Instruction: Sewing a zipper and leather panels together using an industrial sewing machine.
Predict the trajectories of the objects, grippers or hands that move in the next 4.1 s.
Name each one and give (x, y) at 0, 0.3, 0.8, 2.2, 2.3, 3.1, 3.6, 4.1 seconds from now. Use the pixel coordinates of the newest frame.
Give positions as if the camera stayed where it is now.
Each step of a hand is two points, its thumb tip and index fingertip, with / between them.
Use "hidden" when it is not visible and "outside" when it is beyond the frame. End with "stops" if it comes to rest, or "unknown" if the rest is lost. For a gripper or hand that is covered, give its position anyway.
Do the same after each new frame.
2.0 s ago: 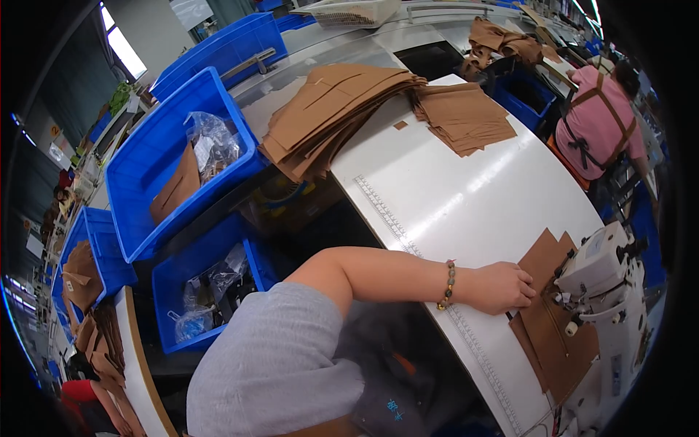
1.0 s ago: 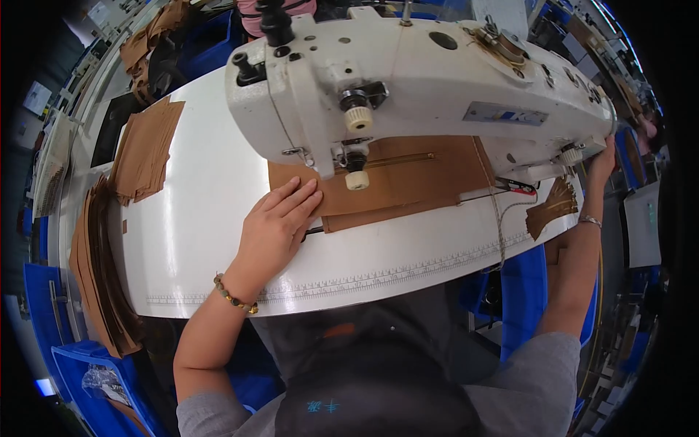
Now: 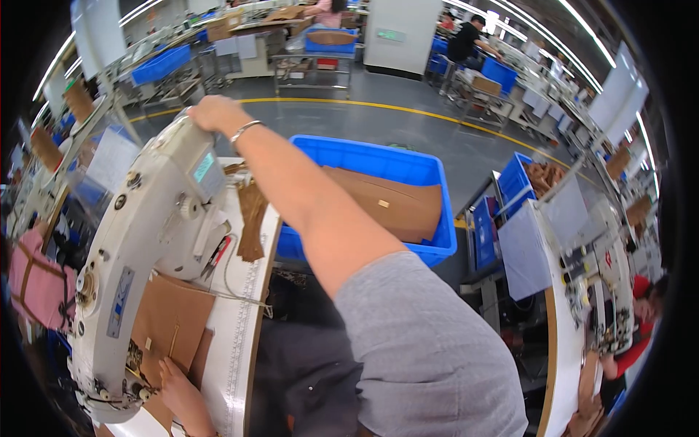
brown leather panel with gold zipper: (173, 339) (192, 341) (195, 342) (189, 351) (189, 351) (177, 373) (171, 364) (172, 367)
left hand: (174, 377)/(162, 360) (188, 384)/(181, 363) (201, 387)/(188, 360) (198, 387)/(183, 365) (200, 390)/(186, 368) (202, 404)/(182, 387) (186, 407)/(182, 397) (185, 416)/(170, 408)
right hand: (187, 112)/(203, 113) (185, 113)/(201, 117) (184, 118)/(198, 126) (193, 353)/(187, 345) (187, 347)/(182, 339) (207, 379)/(182, 373) (192, 380)/(177, 380) (198, 374)/(175, 378)

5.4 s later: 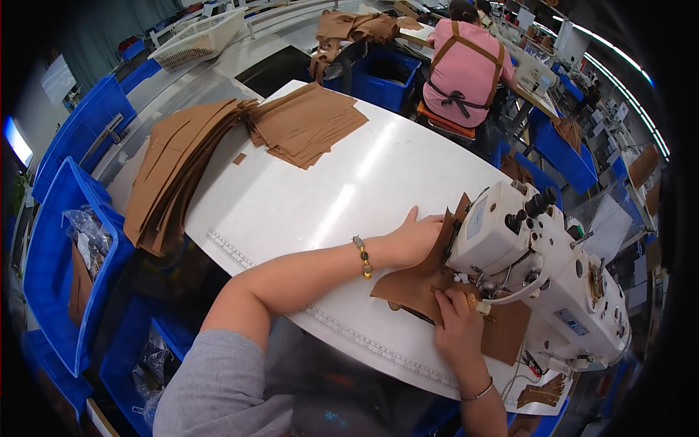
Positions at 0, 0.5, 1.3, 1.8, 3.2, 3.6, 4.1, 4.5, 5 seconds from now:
left hand: (431, 243)/(446, 232) (439, 266)/(447, 251) (440, 256)/(442, 244) (433, 232)/(431, 228) (416, 304)/(435, 281) (423, 305)/(435, 284) stops
right hand: (443, 317)/(439, 293) (448, 313)/(440, 285) (444, 314)/(437, 285) (442, 314)/(440, 285) (424, 327)/(451, 283) (635, 339)/(632, 331) (629, 358)/(626, 353) (635, 347)/(631, 348) (623, 356)/(623, 349)

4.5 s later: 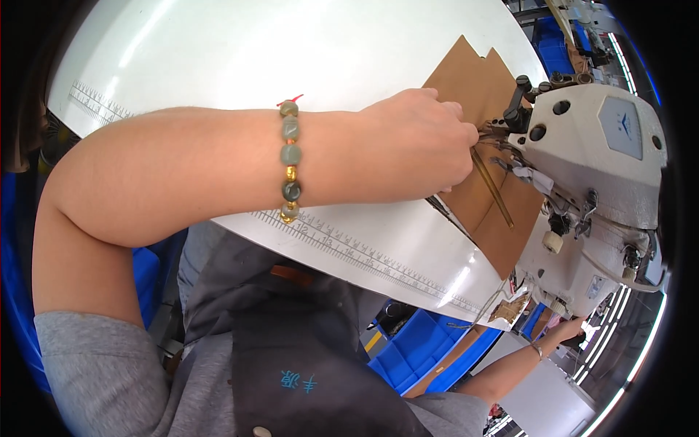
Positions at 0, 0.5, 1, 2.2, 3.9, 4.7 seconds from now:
brown leather panel with gold zipper: (483, 166) (483, 166) (469, 172) (479, 181) (477, 169) (481, 177)
left hand: (434, 184)/(447, 157) (433, 185)/(444, 156) (425, 175)/(453, 149) (420, 174)/(456, 146) (432, 169)/(446, 137) (433, 172)/(446, 138)
right hand: (585, 312)/(580, 307) (573, 309)/(573, 302) (497, 281)/(513, 270) (469, 235)/(486, 213) (437, 179)/(458, 165) (590, 309)/(589, 307)

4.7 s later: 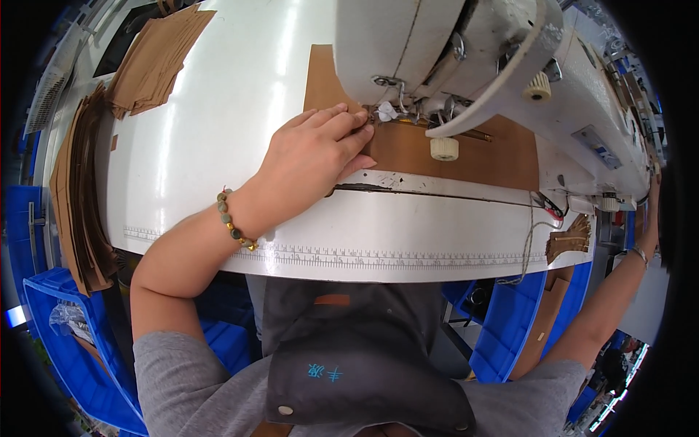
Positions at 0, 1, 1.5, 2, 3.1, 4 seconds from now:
brown leather panel with gold zipper: (417, 138) (418, 136) (423, 129) (428, 182) (389, 204) (389, 203)
left hand: (369, 164)/(365, 131) (365, 161)/(365, 129) (373, 176)/(377, 144) (412, 237)/(427, 187) (356, 209)/(360, 144) (360, 201)/(365, 143)
right hand: (660, 180)/(659, 178) (657, 187)/(655, 178) (629, 200)/(627, 190) (645, 230)/(643, 218) (376, 214)/(383, 154) (381, 201)/(398, 141)

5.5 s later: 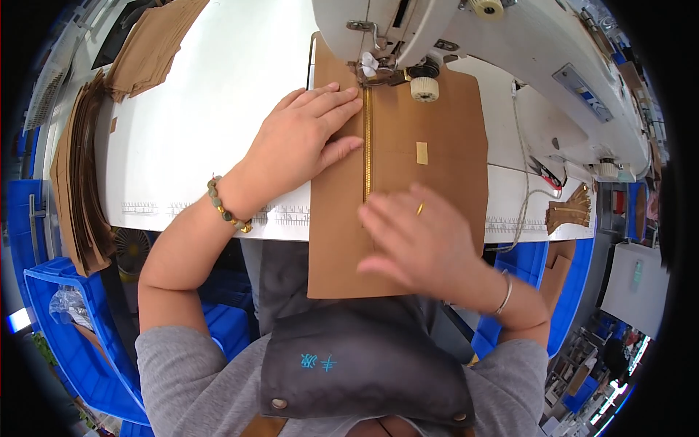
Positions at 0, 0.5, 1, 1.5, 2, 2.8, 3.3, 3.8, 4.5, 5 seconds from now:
brown leather panel with gold zipper: (391, 164) (394, 164) (394, 158) (409, 158) (414, 155) (417, 153) (415, 153) (403, 161) (389, 165) (389, 161)
left hand: (355, 145)/(357, 100) (295, 173)/(292, 154) (344, 231)/(354, 218) (363, 240)/(365, 220) (369, 242)/(364, 227) (361, 243)/(360, 227) (357, 242)/(362, 219) (346, 248)/(360, 221) (313, 257)/(326, 243) (347, 215)/(351, 163)
right hand: (371, 262)/(368, 208) (402, 259)/(377, 231) (406, 253)/(378, 223) (516, 168)/(487, 156) (469, 202)/(447, 190) (480, 137)/(462, 126) (477, 159)/(462, 149) (481, 179)/(475, 169) (364, 253)/(360, 217) (373, 241)/(371, 202)

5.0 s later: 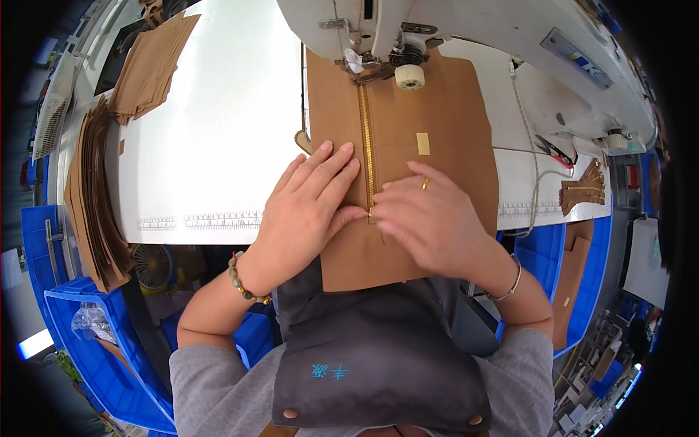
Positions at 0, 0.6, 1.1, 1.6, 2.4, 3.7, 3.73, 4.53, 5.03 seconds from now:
brown leather panel with gold zipper: (391, 155) (388, 154) (386, 144) (383, 118) (383, 113) (382, 106) (383, 104) (385, 93) (380, 90)
left hand: (356, 213)/(353, 161) (361, 233)/(360, 154) (361, 218)/(359, 142) (360, 170)/(355, 98) (360, 163)/(353, 92) (358, 179)/(358, 124) (358, 177)/(358, 122) (358, 146)/(354, 103) (362, 141)/(353, 101)
right hand: (382, 237)/(376, 198) (383, 227)/(376, 157) (384, 215)/(377, 144) (375, 168)/(372, 106) (373, 161)/(372, 99) (377, 174)/(376, 126) (377, 172)/(376, 124) (375, 141)/(377, 108) (377, 131)/(372, 97)

